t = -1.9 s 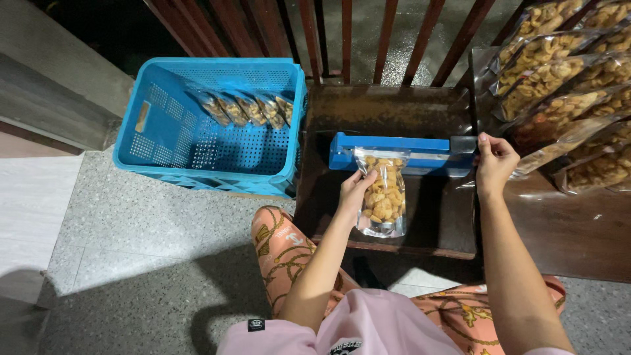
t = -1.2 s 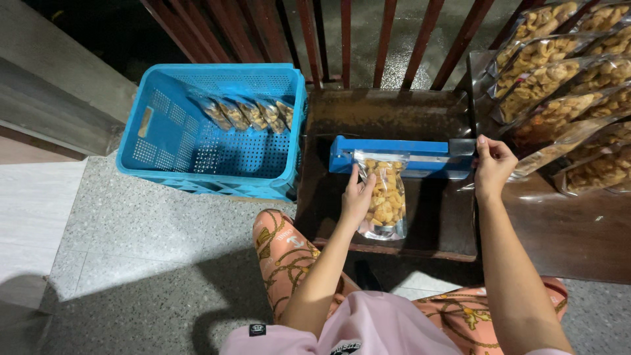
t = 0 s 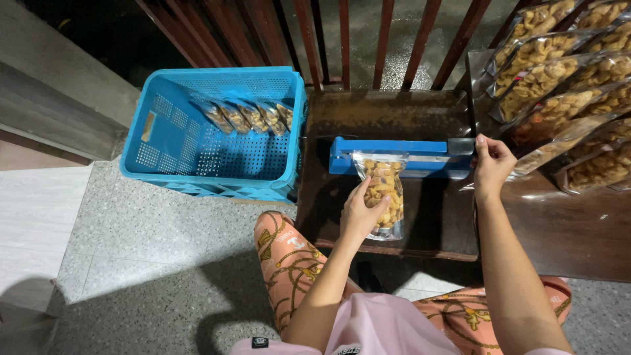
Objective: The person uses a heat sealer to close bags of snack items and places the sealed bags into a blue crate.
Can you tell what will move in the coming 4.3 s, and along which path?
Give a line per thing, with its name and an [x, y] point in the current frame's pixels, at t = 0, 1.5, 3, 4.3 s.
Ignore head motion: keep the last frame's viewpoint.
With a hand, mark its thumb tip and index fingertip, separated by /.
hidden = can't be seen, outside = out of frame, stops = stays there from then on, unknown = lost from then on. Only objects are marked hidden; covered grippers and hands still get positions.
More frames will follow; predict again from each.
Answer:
right hand: [481, 136]/[477, 140] [483, 115]/[490, 115] [479, 139]/[476, 143] [480, 139]/[477, 142]

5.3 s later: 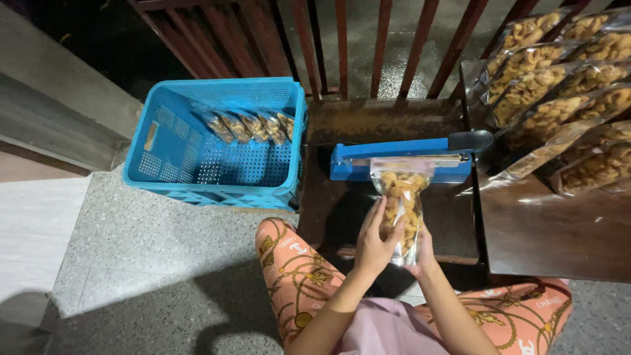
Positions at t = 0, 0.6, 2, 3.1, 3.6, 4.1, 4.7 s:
clear and silver snack bag: [402, 207] [388, 204] [379, 201] stops
left hand: [403, 227]/[384, 198] [379, 213]/[369, 203] [368, 208]/[365, 202] stops
right hand: [414, 213]/[393, 207] [387, 228]/[398, 199] [469, 137]/[482, 133] [464, 149]/[470, 141] stops

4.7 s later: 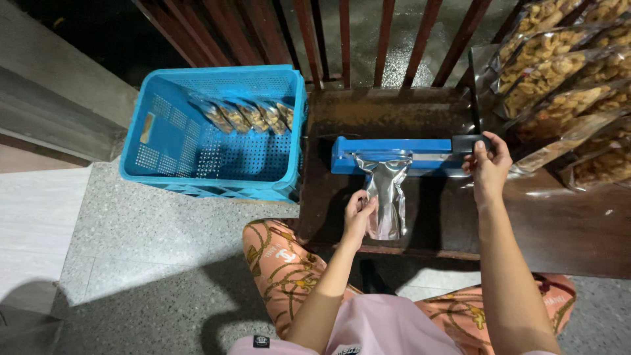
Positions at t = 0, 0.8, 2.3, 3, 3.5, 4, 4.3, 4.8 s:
clear and silver snack bag: [385, 195] [385, 195] [379, 178] [296, 137] [223, 109] [204, 119] [197, 110] [192, 107]
blue heat sealer: [406, 156] [407, 156] [388, 144] stops
left hand: [374, 199]/[372, 195] [374, 199]/[372, 196] [352, 202]/[349, 186] [284, 154]/[270, 139] [227, 115]/[215, 109] [209, 112]/[197, 103] [209, 105]/[192, 99] [195, 117]/[190, 115]
right hand: [479, 141]/[485, 133] [479, 142]/[485, 134] [390, 182]/[374, 176] [314, 133]/[304, 132] [237, 116]/[238, 105] [227, 135]/[220, 127] [214, 135]/[211, 123] [262, 120]/[259, 117]

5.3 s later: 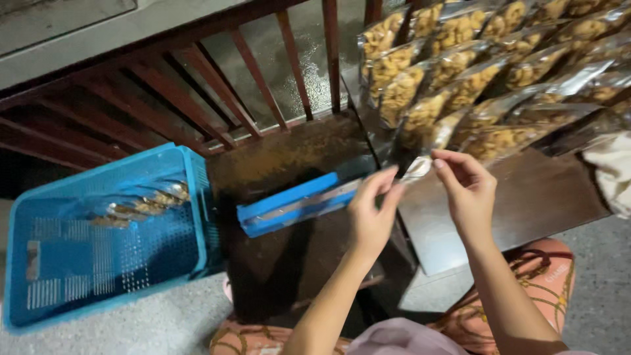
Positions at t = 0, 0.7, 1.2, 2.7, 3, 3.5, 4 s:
clear and silver snack bag: [436, 144] [411, 202] [352, 258] [334, 262] stops
blue heat sealer: [301, 202] [301, 202] [301, 202] [338, 210] stops
left hand: [401, 187]/[391, 169] [379, 190]/[378, 181] [347, 262]/[320, 238] [327, 263]/[306, 240] stops
right hand: [437, 164]/[436, 153] [422, 215]/[433, 171] [359, 260]/[363, 230] [398, 179]/[400, 168] [398, 183]/[400, 173] stops

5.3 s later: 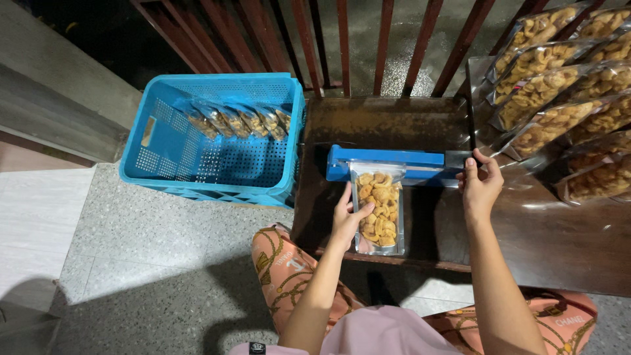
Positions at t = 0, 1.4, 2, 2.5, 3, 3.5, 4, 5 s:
clear and silver snack bag: [379, 209] [377, 210] [377, 210] [377, 210] [377, 210] [376, 211] [377, 212] [391, 213]
left hand: [373, 205]/[355, 181] [371, 206]/[360, 184] [372, 207]/[360, 183] [372, 207]/[360, 182] [372, 208]/[361, 184] [372, 208]/[361, 184] [373, 209]/[361, 185] [392, 223]/[382, 201]
right hand: [470, 158]/[472, 152] [475, 148]/[482, 137] [469, 160]/[473, 150] [469, 161]/[474, 151] [471, 163]/[474, 154] [471, 165]/[474, 155] [473, 166]/[474, 156] [396, 230]/[406, 200]

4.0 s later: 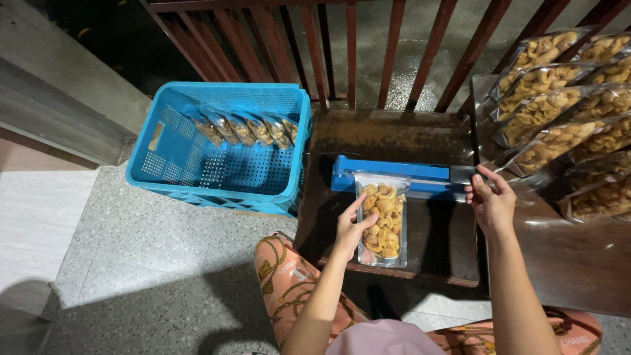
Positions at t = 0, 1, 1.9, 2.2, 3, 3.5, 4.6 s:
clear and silver snack bag: [382, 220] [396, 220] [382, 212] stops
left hand: [378, 216]/[366, 193] [396, 230]/[387, 209] [363, 209]/[366, 199] stops
right hand: [476, 177]/[478, 167] [400, 238]/[410, 208] [483, 154]/[494, 145] [479, 161]/[491, 151] [477, 163]/[484, 155] stops

